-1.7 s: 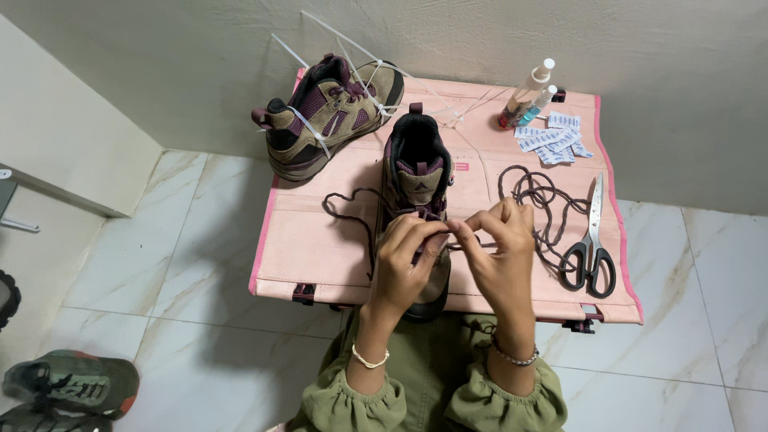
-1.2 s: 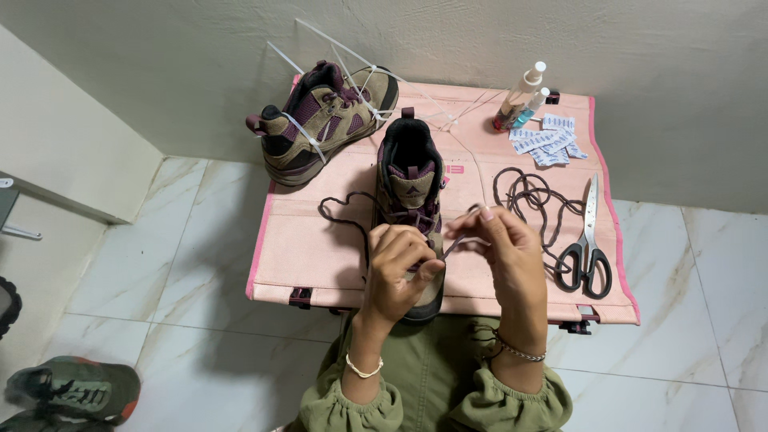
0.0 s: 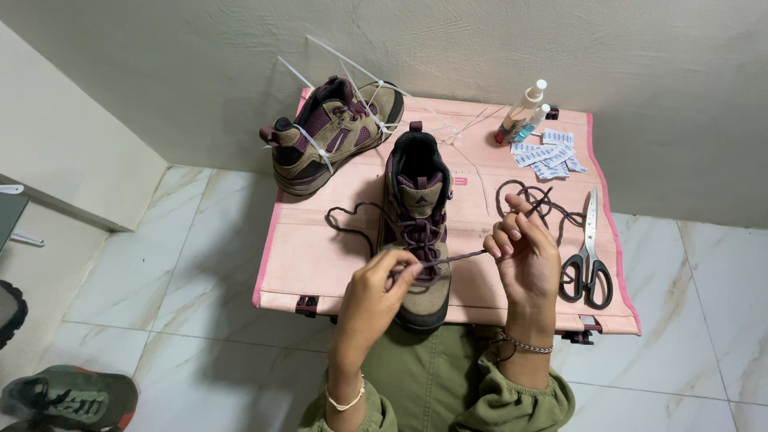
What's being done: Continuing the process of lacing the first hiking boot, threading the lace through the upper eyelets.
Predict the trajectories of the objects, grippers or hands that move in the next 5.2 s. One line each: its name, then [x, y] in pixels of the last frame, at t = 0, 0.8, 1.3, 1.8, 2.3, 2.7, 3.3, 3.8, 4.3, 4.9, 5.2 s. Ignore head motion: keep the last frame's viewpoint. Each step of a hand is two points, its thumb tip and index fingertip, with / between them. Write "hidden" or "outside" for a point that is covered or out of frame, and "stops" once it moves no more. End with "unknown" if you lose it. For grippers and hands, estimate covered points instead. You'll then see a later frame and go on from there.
tan and purple hiking boot: [418, 224] [419, 211] [422, 204] [421, 203] [420, 204] [419, 204] [420, 206] [420, 206] [419, 208] [421, 214] [420, 217]
dark purple boot lace: [432, 259] [438, 236] [438, 233] [436, 231] [435, 229] [433, 229] [436, 234] [436, 230] [436, 231] [431, 235] [431, 236]
left hand: [419, 270]/[418, 267] [429, 236]/[437, 223] [433, 236]/[433, 213] [434, 235]/[435, 212] [434, 235]/[433, 212] [433, 235]/[433, 212] [433, 236]/[432, 212] [434, 236]/[433, 213] [435, 236]/[432, 214] [414, 239]/[396, 206] [407, 230]/[392, 206]
right hand: [518, 217]/[509, 198] [449, 241]/[452, 240] [445, 232]/[445, 228] [447, 231]/[444, 232] [451, 218]/[447, 220] [441, 211]/[450, 206] [468, 197]/[470, 197] [448, 205]/[451, 206] [447, 207]/[452, 204] [452, 205]/[454, 204] [479, 199]/[477, 198]

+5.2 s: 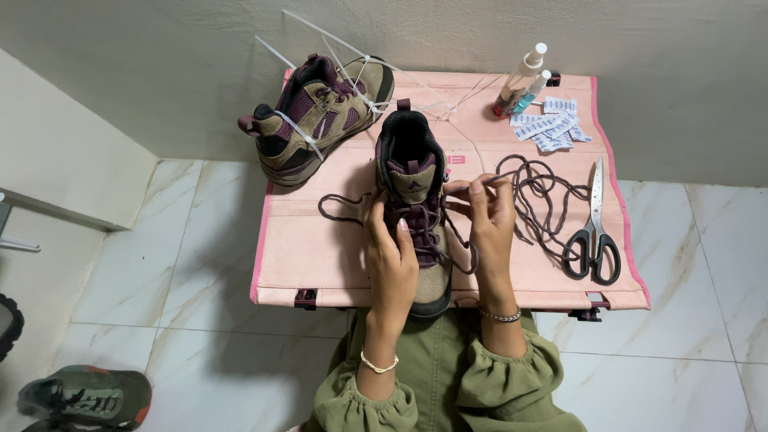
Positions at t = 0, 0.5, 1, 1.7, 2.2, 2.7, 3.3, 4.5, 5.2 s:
right hand: [475, 183]/[473, 181] [467, 183]/[467, 182] [471, 183]/[466, 182] [438, 194]/[444, 190] [439, 193]/[443, 191] [443, 193]/[447, 189] [470, 182]/[465, 184] [445, 198]/[447, 183] [475, 181]/[468, 184]

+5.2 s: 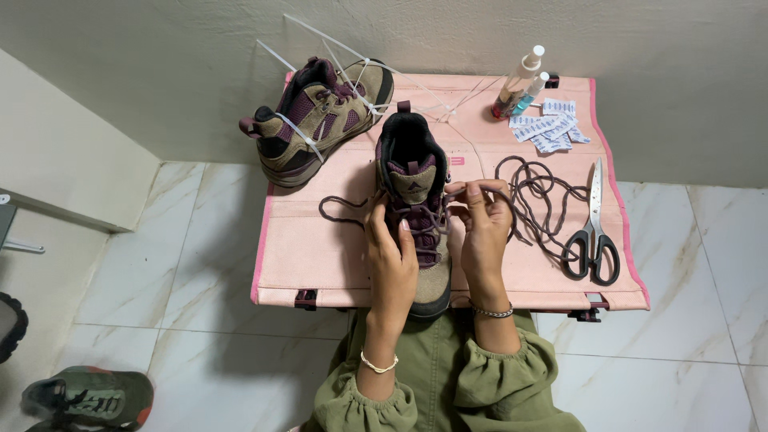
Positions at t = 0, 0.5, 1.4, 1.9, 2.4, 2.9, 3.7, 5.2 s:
left hand: [402, 221]/[387, 201] [402, 221]/[387, 200] [394, 220]/[384, 219] [383, 216]/[378, 225] [381, 215]/[391, 228] [429, 221]/[422, 204] [413, 219]/[407, 208] [392, 216]/[394, 213]
right hand: [474, 182]/[467, 185] [469, 182]/[464, 183] [450, 190]/[451, 190] [462, 185]/[459, 188] [458, 190]/[455, 194] [439, 198]/[443, 192] [428, 210]/[444, 205] [454, 187]/[451, 186]

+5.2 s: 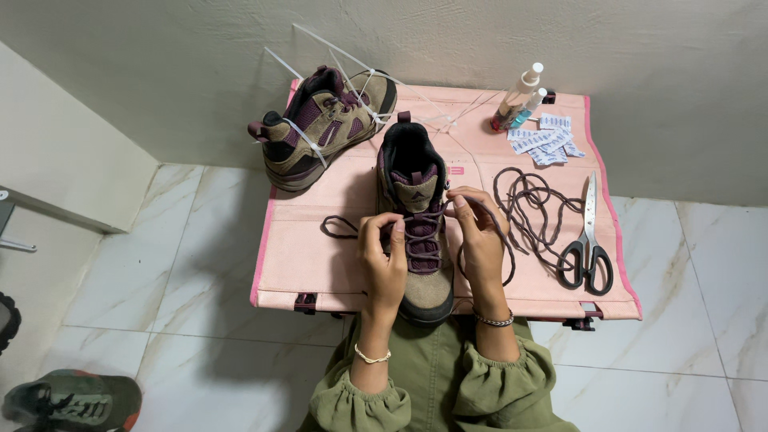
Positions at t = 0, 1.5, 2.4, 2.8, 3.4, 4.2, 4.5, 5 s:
dark purple boot lace: [422, 226] [406, 227] [403, 232] [411, 245] [410, 236] [406, 232] [405, 236] [389, 235]
left hand: [397, 221]/[399, 217] [374, 223]/[381, 231] [424, 267]/[418, 237] [307, 235]/[334, 219] [405, 247]/[409, 235] [354, 237]/[298, 217] [403, 256]/[390, 248] [379, 235]/[377, 228]
right hand: [457, 194]/[453, 193] [413, 226]/[410, 214] [414, 232]/[409, 241] [430, 242]/[438, 257] [441, 221]/[429, 221] [407, 261]/[393, 244] [417, 237]/[406, 223] [394, 233]/[400, 227]

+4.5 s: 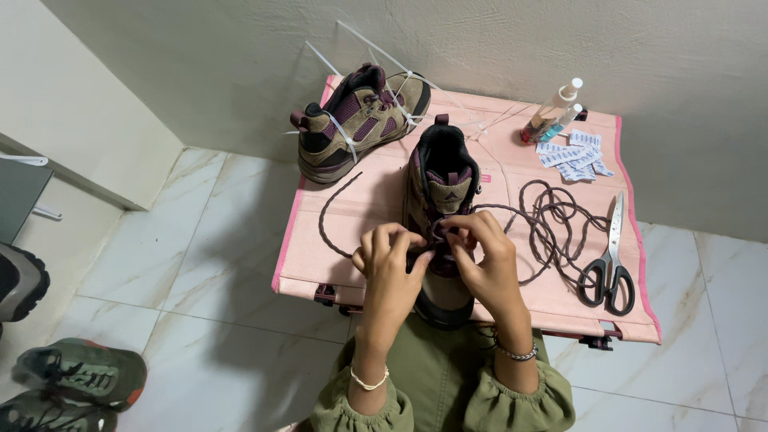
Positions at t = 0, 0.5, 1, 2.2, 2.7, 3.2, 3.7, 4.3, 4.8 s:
left hand: [431, 256]/[420, 247] [414, 232]/[414, 224] [380, 228]/[398, 218] [431, 252]/[442, 274] [453, 271]/[455, 258] [425, 249]/[436, 239] [407, 234]/[415, 241] [416, 234]/[415, 233] [422, 231]/[423, 234]
right hand: [449, 238]/[441, 223] [427, 232]/[434, 226] [430, 240]/[436, 238] [456, 244]/[431, 245] [469, 243]/[463, 238] [421, 279]/[420, 283] [447, 230]/[443, 221] [462, 220]/[454, 207] [474, 216]/[477, 202]

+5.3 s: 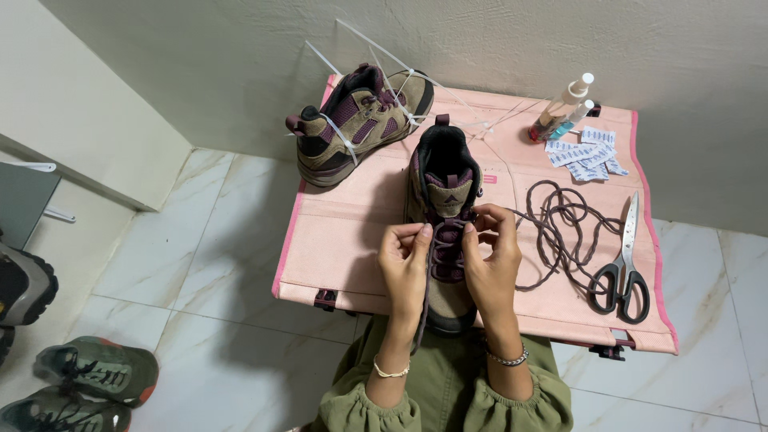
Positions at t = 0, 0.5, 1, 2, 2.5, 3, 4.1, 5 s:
tan and purple hiking boot: [444, 216] [444, 216] [461, 209] [457, 205] stops
dark purple boot lace: [446, 236] [444, 237] [463, 233] [490, 244] [487, 231] [482, 226] [483, 225] [475, 226]
left hand: [426, 225]/[422, 228] [422, 213]/[416, 217] [456, 217]/[458, 210] [464, 234]/[475, 208] [466, 234]/[470, 204] [462, 225]/[468, 206] [471, 225]/[474, 210] [462, 206]/[459, 209]
right hand: [471, 223]/[478, 207] [467, 223]/[479, 208] [481, 215]/[506, 184] [496, 235]/[505, 221] [485, 231]/[490, 237] [478, 230]/[486, 233] [481, 231]/[487, 225] [473, 235]/[483, 233]

